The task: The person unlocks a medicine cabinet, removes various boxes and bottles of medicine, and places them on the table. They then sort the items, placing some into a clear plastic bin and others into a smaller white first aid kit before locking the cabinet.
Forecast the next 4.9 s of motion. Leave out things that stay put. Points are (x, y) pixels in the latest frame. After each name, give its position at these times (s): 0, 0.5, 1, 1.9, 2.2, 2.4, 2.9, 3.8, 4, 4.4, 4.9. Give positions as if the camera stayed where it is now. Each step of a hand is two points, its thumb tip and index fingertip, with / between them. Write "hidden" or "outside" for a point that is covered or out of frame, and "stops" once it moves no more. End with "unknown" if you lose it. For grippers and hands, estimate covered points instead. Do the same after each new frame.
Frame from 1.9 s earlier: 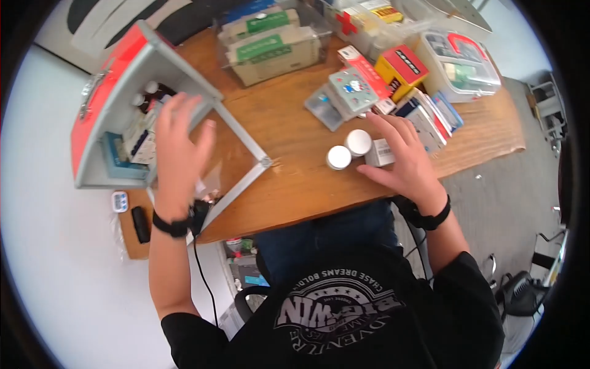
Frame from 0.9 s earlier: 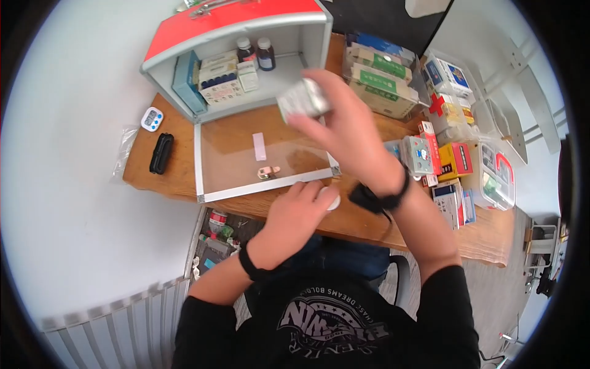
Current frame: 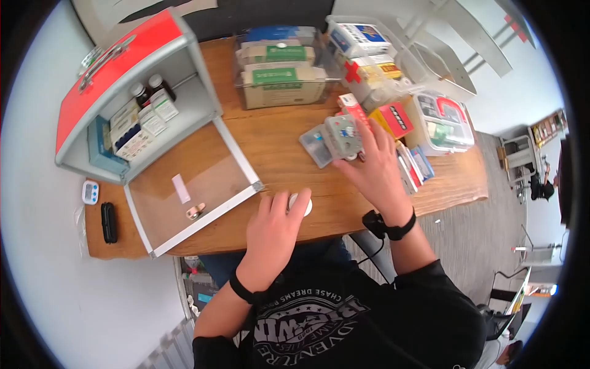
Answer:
yellow and red medicine box: (392, 122) (392, 122) (396, 123) (171, 95) (182, 78) (182, 84) (183, 88) (178, 80) stops
stack of white and blue medicine boxes: (414, 167) (414, 167) (414, 167) (414, 167) (414, 167) (414, 167) (414, 167) (402, 177) (404, 162) (408, 182) (386, 205)
Hello Kitty pill case: (345, 135) (321, 142) stops
left hand: (296, 218)/(305, 193) (306, 200)/(316, 169) (313, 196)/(323, 162) (166, 116)/(146, 73) (181, 86)/(178, 57) (179, 88)/(177, 57) (187, 87)/(174, 58) (202, 140)/(190, 108) (281, 232)/(284, 204) (350, 261)/(358, 241) (378, 233)/(375, 188)
right hand: (342, 160)/(363, 121) (331, 178)/(332, 139) (398, 134)/(419, 102) (381, 206)/(392, 183) (373, 208)/(381, 189) (373, 208)/(381, 188) (377, 211)/(386, 193) (399, 192)/(421, 164) (403, 175)/(418, 151) (410, 199)/(422, 175) (382, 219)/(390, 177)

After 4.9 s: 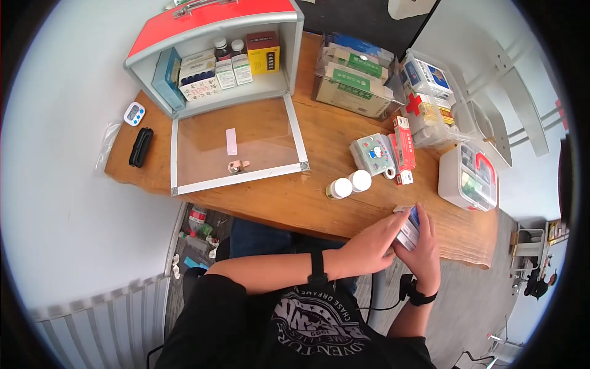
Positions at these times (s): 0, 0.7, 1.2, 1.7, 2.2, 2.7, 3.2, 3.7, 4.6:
stack of white and blue medicine boxes: (407, 227) (324, 218) (275, 61) (275, 71) stops
long red and white medicine boxes: (403, 149) (403, 149) (403, 149) (403, 149) (403, 145) (411, 169) (354, 214) (202, 53) (193, 46)
left hand: (392, 251)/(405, 207) (320, 250)/(330, 176) (276, 69)/(271, 34) (272, 78)/(277, 40) (263, 75)/(264, 45) (275, 78)/(269, 41) (329, 240)/(355, 206) (195, 67)/(187, 41) (203, 45)/(192, 31)
right hand: (399, 240)/(419, 204) (347, 258)/(380, 193) (420, 210)/(430, 198) (405, 207)/(421, 190) (392, 178)/(410, 148) (411, 195)/(422, 175) (376, 246)/(380, 220) (413, 203)/(413, 196) (408, 210)/(407, 208)

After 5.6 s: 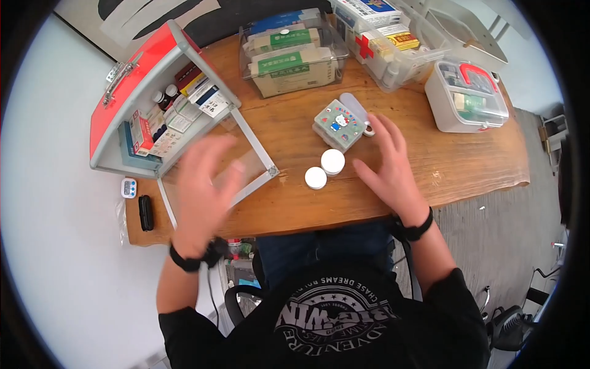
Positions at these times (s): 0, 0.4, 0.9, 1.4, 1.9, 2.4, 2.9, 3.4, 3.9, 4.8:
pair of white pill bottles: (324, 170) (321, 165) (153, 146) (147, 130) (143, 116) stops
Hello Kitty pill case: (339, 124) (333, 125) (335, 139) (338, 153) (330, 175) (275, 187) (177, 77) hidden hidden hidden
translucent gray pill case: hidden hidden (321, 152) (324, 165) (321, 185) (272, 199) hidden hidden hidden hidden
gray oblong thermometer with white ring: (356, 111) (356, 111) (356, 111) (356, 111) (356, 111) (356, 111) (356, 111) (351, 115) (305, 180) (165, 105)
left hand: (235, 168)/(231, 143) (325, 182)/(325, 152) (154, 145)/(136, 130) (150, 101)/(132, 97) (296, 224)/(307, 190) (276, 218)/(248, 176) (165, 63)/(171, 68) (167, 71)/(170, 66) (288, 212)/(295, 181) (234, 222)/(218, 183)
right hand: (360, 162)/(372, 115) (334, 155)/(331, 118) (344, 163)/(331, 126) (342, 178)/(335, 145) (333, 202)/(329, 157) (338, 175)/(339, 143) (359, 144)/(359, 114) (364, 137)/(361, 117) (324, 174)/(309, 165) (335, 158)/(330, 153)

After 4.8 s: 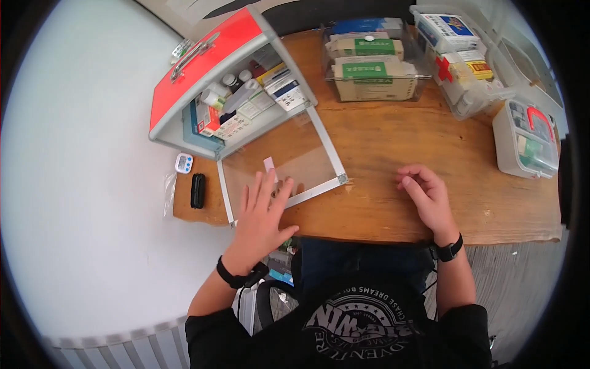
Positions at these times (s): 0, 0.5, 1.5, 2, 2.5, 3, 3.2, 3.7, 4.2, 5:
clear cabinet door with metal frame: (280, 166) (234, 111) (236, 103) (234, 101) (228, 98) stops
keys with blue tag: (280, 194) (280, 194) (218, 113) (216, 107) (220, 116) (218, 114) (218, 115) (206, 104) stops
clear gray plastic bin: (372, 65) (372, 65) (372, 65) (372, 65) (372, 65) (372, 65) (372, 65) (372, 65) (371, 63) (378, 95)
clear hinged bin lid: (373, 52) (373, 52) (373, 52) (373, 52) (373, 52) (373, 52) (373, 52) (373, 52) (373, 50) (381, 84)
left hand: (292, 221)/(286, 179) (187, 124)/(159, 94) (190, 110)/(170, 92) (189, 112)/(170, 93) (197, 121)/(170, 94) (200, 123)/(171, 94) (200, 122)/(171, 93) (194, 115)/(169, 86) (189, 109)/(166, 85) (312, 104)/(300, 82)
right hand: (405, 179)/(400, 172) (399, 183)/(395, 176) (222, 98)/(215, 107) (207, 101)/(207, 116) (209, 125)/(227, 124) (210, 117)/(222, 122) (209, 119)/(222, 124) (185, 192)/(220, 189) (428, 72)/(425, 68) (444, 100)/(438, 105)

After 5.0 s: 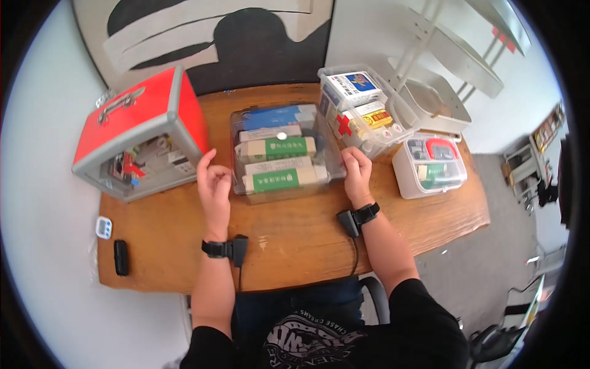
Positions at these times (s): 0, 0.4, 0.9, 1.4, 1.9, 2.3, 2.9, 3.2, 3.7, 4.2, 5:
clear gray plastic bin: (282, 155) (281, 165) (287, 164) (288, 178) (291, 193) (294, 199) (294, 213) stops
clear hinged bin lid: (285, 147) (282, 154) (287, 159) (294, 165) (297, 174) (296, 180) (288, 104) stops
left hand: (223, 173)/(212, 152) (221, 163)/(228, 159) (237, 167)/(232, 156) (242, 177)/(227, 149) (231, 164)/(229, 153) (223, 160)/(227, 143) (232, 157)/(245, 162) (234, 156)/(250, 158) (236, 158)/(253, 162) (242, 170)/(256, 162) (246, 173)/(257, 161)
right hand: (343, 154)/(338, 159) (362, 162)/(344, 160) (332, 160)/(331, 138) (343, 152)/(339, 136) (342, 154)/(338, 137) (344, 155)/(336, 139) (344, 147)/(334, 149) (339, 148)/(329, 157) stops

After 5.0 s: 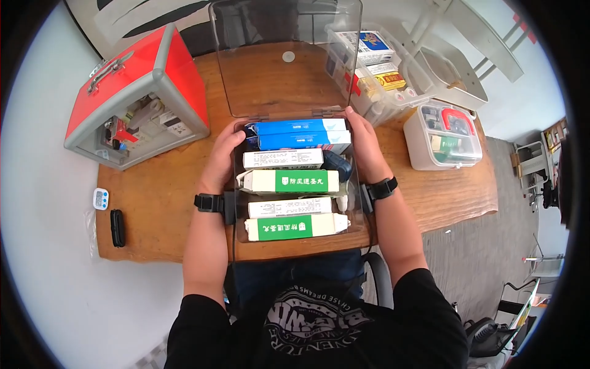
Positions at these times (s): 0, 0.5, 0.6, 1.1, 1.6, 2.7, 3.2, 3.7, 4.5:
small dark blue case: (337, 165) (337, 165) (337, 165) (337, 165) (337, 165) (391, 151) (381, 162) stops
green and cream medicine box with white box: (290, 179) (290, 179) (290, 179) (290, 179) (290, 179) (290, 179) (290, 179) (281, 175) (427, 171)
left hand: (242, 132)/(255, 120) (245, 156)/(250, 113) (246, 157)/(249, 115) (249, 158)/(247, 113) (243, 129)/(254, 114) (242, 129)/(257, 120) stops
right hand: (348, 107)/(334, 117) (348, 109)/(333, 118) (348, 108)/(333, 118) (348, 107)/(333, 116) (352, 107)/(339, 111) (395, 159)/(398, 146) (347, 200)/(345, 168) (298, 187)/(285, 157) (440, 182)/(460, 145)

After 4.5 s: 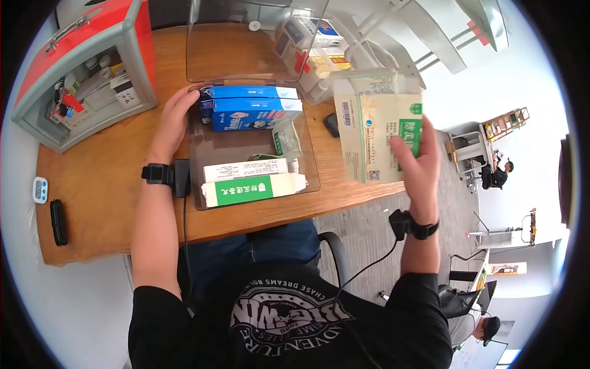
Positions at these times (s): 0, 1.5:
green and cream medicine box with white box: (380, 129) (318, 119)
right hand: (393, 137)/(408, 109) (285, 147)/(281, 141)

